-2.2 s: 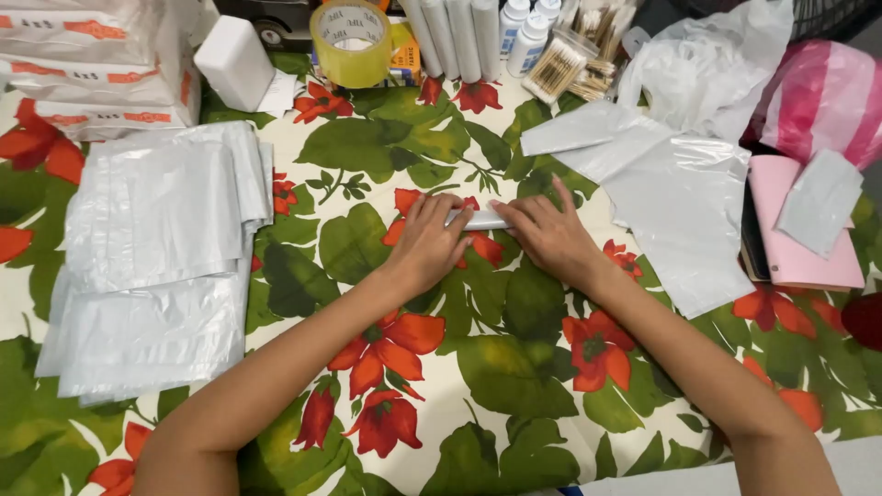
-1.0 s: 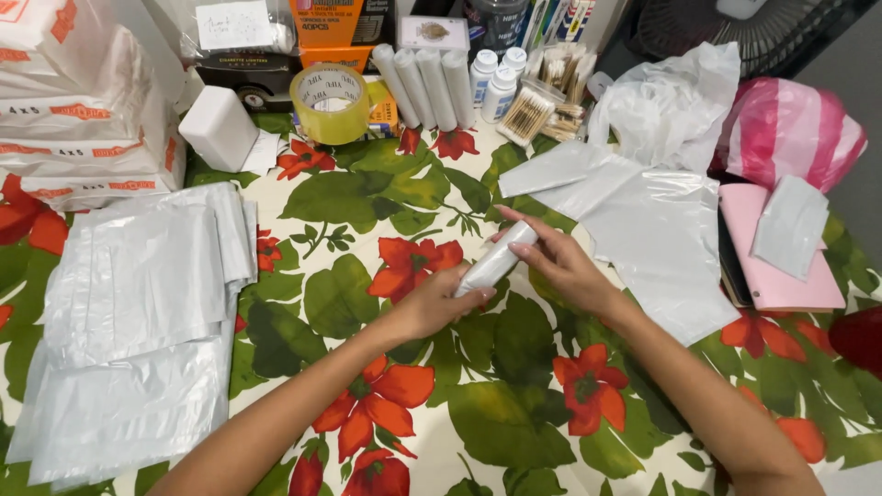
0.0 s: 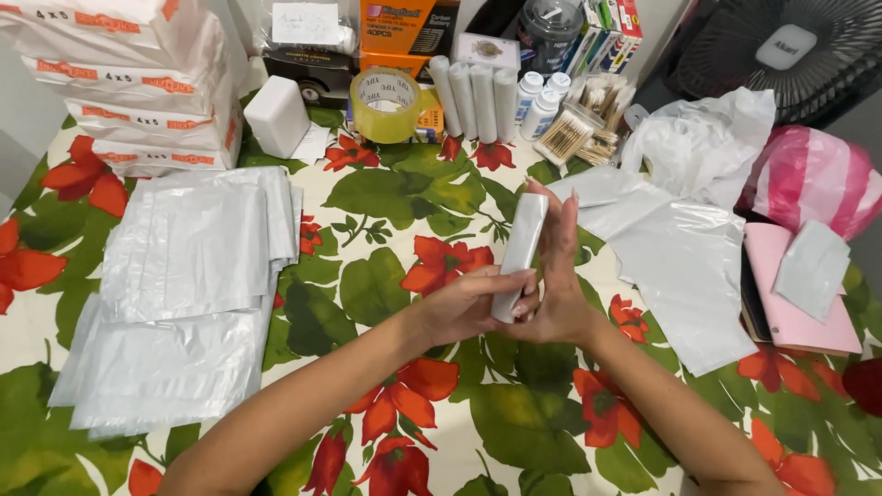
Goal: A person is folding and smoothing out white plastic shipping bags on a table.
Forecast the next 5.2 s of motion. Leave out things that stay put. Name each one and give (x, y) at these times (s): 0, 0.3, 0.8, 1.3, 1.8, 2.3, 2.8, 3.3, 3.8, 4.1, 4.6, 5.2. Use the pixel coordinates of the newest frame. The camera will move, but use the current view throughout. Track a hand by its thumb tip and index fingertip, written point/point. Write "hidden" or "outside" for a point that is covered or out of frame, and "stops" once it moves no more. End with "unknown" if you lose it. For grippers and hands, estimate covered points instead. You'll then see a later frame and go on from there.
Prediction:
roll of white plastic bags: (518, 256) (517, 260) (513, 254) (496, 265) (496, 260) (498, 254) (513, 252) (498, 251) (499, 246) (494, 249) (495, 249) (501, 254)
left hand: (527, 272)/(531, 294) (540, 283)/(535, 272) (522, 256)/(536, 249) (506, 237)/(514, 277) (495, 237)/(509, 251) (509, 262)/(508, 219) (506, 273)/(508, 235) (502, 274)/(505, 250) (503, 270)/(504, 250) (500, 267)/(499, 250) (504, 267)/(497, 251) (507, 245)/(516, 245)
right hand: (479, 324)/(574, 195) (483, 316)/(550, 204) (480, 319)/(554, 197) (474, 321)/(515, 215) (483, 308)/(505, 219) (482, 301)/(512, 194) (523, 249)/(522, 232) (505, 252)/(511, 228) (502, 257)/(504, 222) (499, 258)/(497, 238) (504, 248)/(500, 235) (487, 328)/(523, 195)

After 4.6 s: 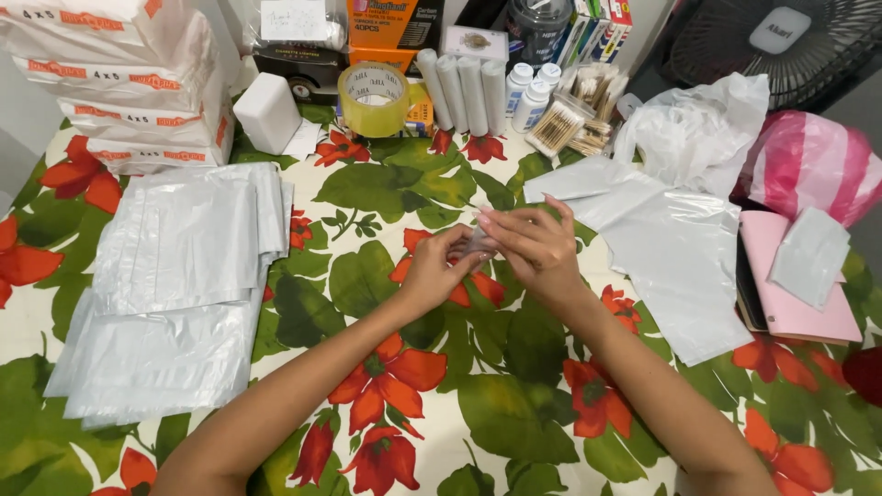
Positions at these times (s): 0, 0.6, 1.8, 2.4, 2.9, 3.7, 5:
roll of white plastic bags: (478, 240) (480, 243) (510, 230) (495, 227) (487, 220) (510, 202) (545, 187)
left hand: (489, 258)/(482, 243) (488, 235)/(499, 236) (497, 241)/(534, 247) (509, 238)/(521, 242) (492, 223)/(509, 228) (509, 255)/(504, 206) (488, 226)/(484, 205)
right hand: (486, 238)/(482, 224) (470, 317)/(499, 183) (472, 302)/(581, 189) (469, 304)/(547, 186) (467, 303)/(549, 179) (488, 272)/(541, 178) (531, 210)/(523, 196)

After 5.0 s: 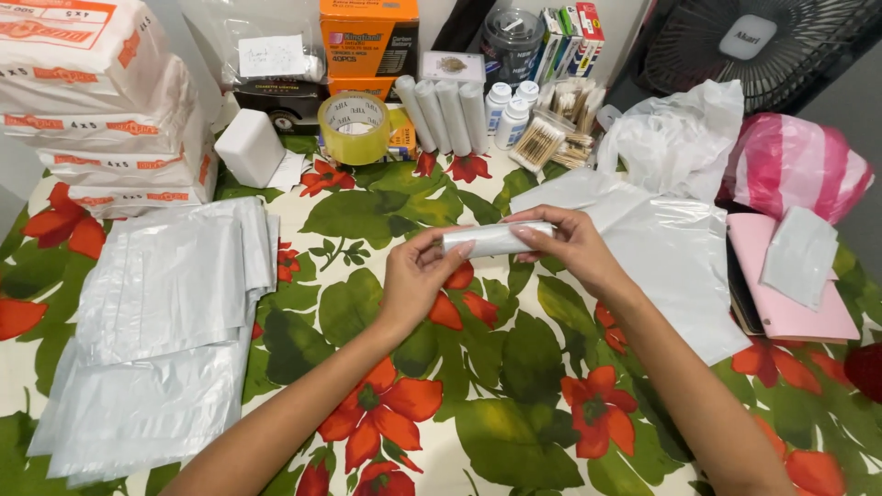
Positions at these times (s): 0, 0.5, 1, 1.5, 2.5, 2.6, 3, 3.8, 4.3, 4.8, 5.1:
roll of white plastic bags: (496, 240) (552, 253) (513, 266) (479, 185) (489, 201) (489, 201) (489, 201) (489, 201) (489, 201) (494, 204) (472, 197)
long folded white plastic bag: (664, 262) (664, 262) (664, 262) (664, 262) (667, 262) (665, 260) (682, 226) (442, 236) (430, 194) (433, 191) (419, 199)
left hand: (472, 251)/(467, 229) (471, 266)/(466, 253) (444, 259)/(440, 231) (436, 269)/(451, 249) (445, 275)/(462, 272) (445, 275)/(462, 272) (453, 281)/(472, 278) (439, 148)/(413, 134) (416, 84)/(345, 50) (467, 274)/(454, 224) (449, 280)/(437, 229)
right hand: (514, 232)/(505, 218) (502, 264)/(496, 241) (493, 268)/(487, 251) (468, 180)/(468, 166) (653, 217)/(666, 214) (664, 212)/(676, 212) (716, 177)/(716, 177) (460, 261)/(458, 252) (466, 260)/(462, 248) (479, 228)/(494, 206) (479, 206)/(466, 173)

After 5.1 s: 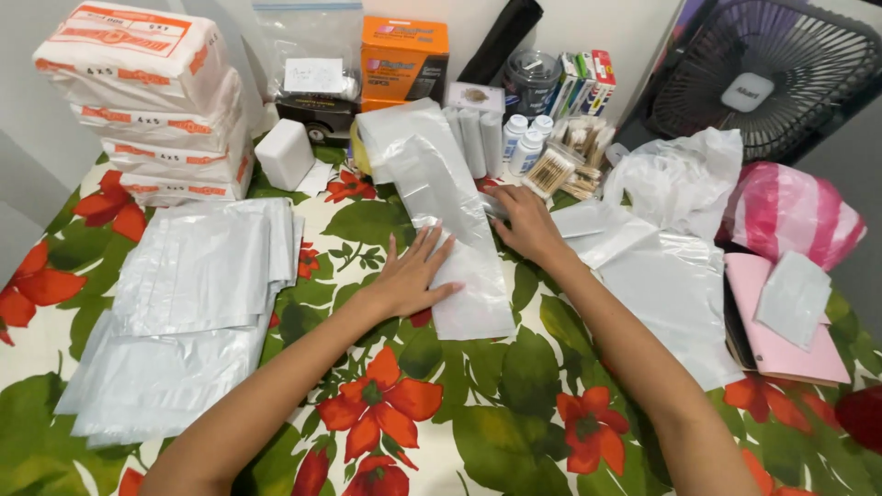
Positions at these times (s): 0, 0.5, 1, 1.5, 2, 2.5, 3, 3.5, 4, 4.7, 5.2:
roll of white plastic bags: (493, 207) (533, 201) (471, 285) (461, 295) (495, 294) (500, 290) (498, 292) (499, 294) (499, 294) (492, 286) (487, 283)
long folded white plastic bag: (441, 209) (449, 201) (462, 190) (461, 194) (476, 205) (477, 200) stops
left hand: (461, 287)/(454, 240) (488, 257)/(482, 219) (495, 249)/(501, 220) (495, 249)/(500, 217) (464, 332)/(470, 305) (465, 326)/(467, 301) (470, 310)/(467, 301) (470, 309)/(466, 300) (468, 303)/(463, 302) (468, 291)/(465, 289) (447, 274)/(456, 271)
right hand: (494, 223)/(484, 191) (537, 215)/(538, 183) (501, 300)/(488, 288) (492, 318)/(478, 299) (498, 322)/(483, 295) (512, 318)/(509, 299) (510, 313)/(509, 301) (510, 313)/(508, 304) (511, 305)/(512, 302) (501, 305)/(502, 299) (499, 298)/(496, 294)

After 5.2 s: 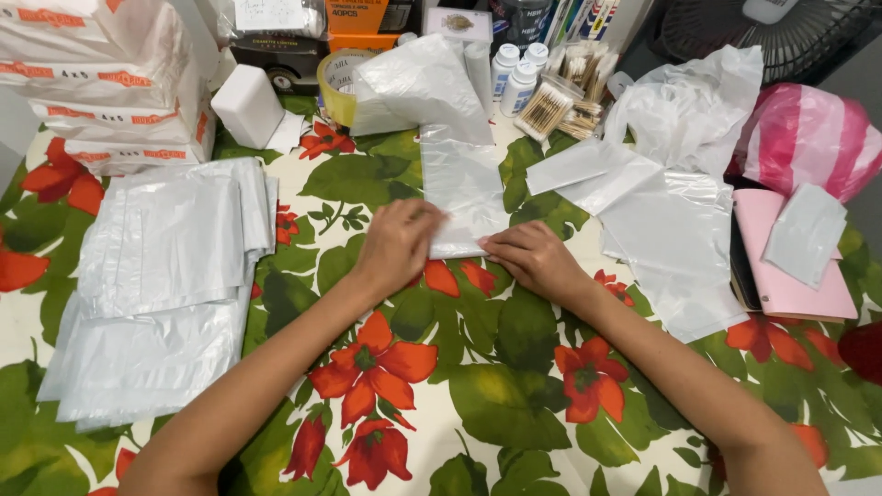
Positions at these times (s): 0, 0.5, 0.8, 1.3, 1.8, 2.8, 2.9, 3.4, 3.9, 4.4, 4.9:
roll of white plastic bags: (462, 248) (470, 242) (468, 241) (470, 239) (471, 242) (483, 242) (482, 240) (479, 240) (476, 240) (481, 241) (480, 248)
left hand: (433, 231)/(443, 226) (457, 250)/(460, 241) (454, 249)/(450, 238) (447, 237)/(445, 229) (446, 236)/(430, 239) (461, 259)/(462, 242) (455, 252)/(462, 240) (452, 240)/(458, 233) (453, 259)/(457, 235) (454, 240)/(464, 228) (459, 271)/(461, 245)
right hand: (489, 253)/(486, 249) (490, 245)/(489, 238) (492, 240)/(494, 234) (492, 236)/(503, 223) (495, 229)/(514, 231) (500, 251)/(501, 237) (502, 245)/(503, 236) (503, 240)/(508, 229) (499, 255)/(505, 240) (512, 238)/(511, 230) (512, 238)/(512, 233)

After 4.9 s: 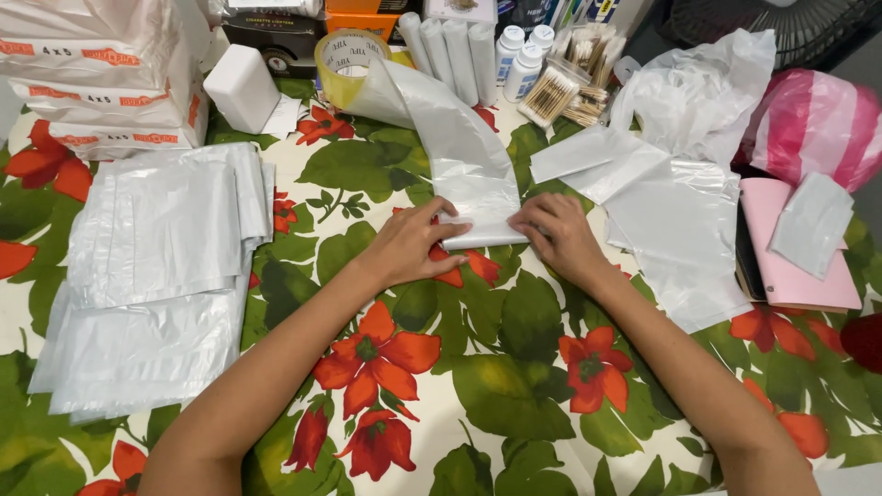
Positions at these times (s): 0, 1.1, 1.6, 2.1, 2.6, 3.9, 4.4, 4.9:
long folded white plastic bag: (462, 146) (464, 156) (464, 157) (462, 161) (459, 166) (476, 129) (467, 147) (465, 148)
left hand: (462, 259)/(465, 232) (448, 239)/(464, 228) (451, 233)/(463, 223) (445, 234)/(470, 222) (437, 192)/(424, 180) (493, 164)/(493, 158) (479, 260)/(479, 234) (476, 215)/(497, 196)
right hand: (516, 226)/(516, 220) (508, 223)/(517, 203) (505, 239)/(507, 224) (512, 219)/(515, 206) (502, 240)/(498, 232) (501, 244)/(501, 236) (519, 253)/(514, 227) (516, 262)/(518, 218)

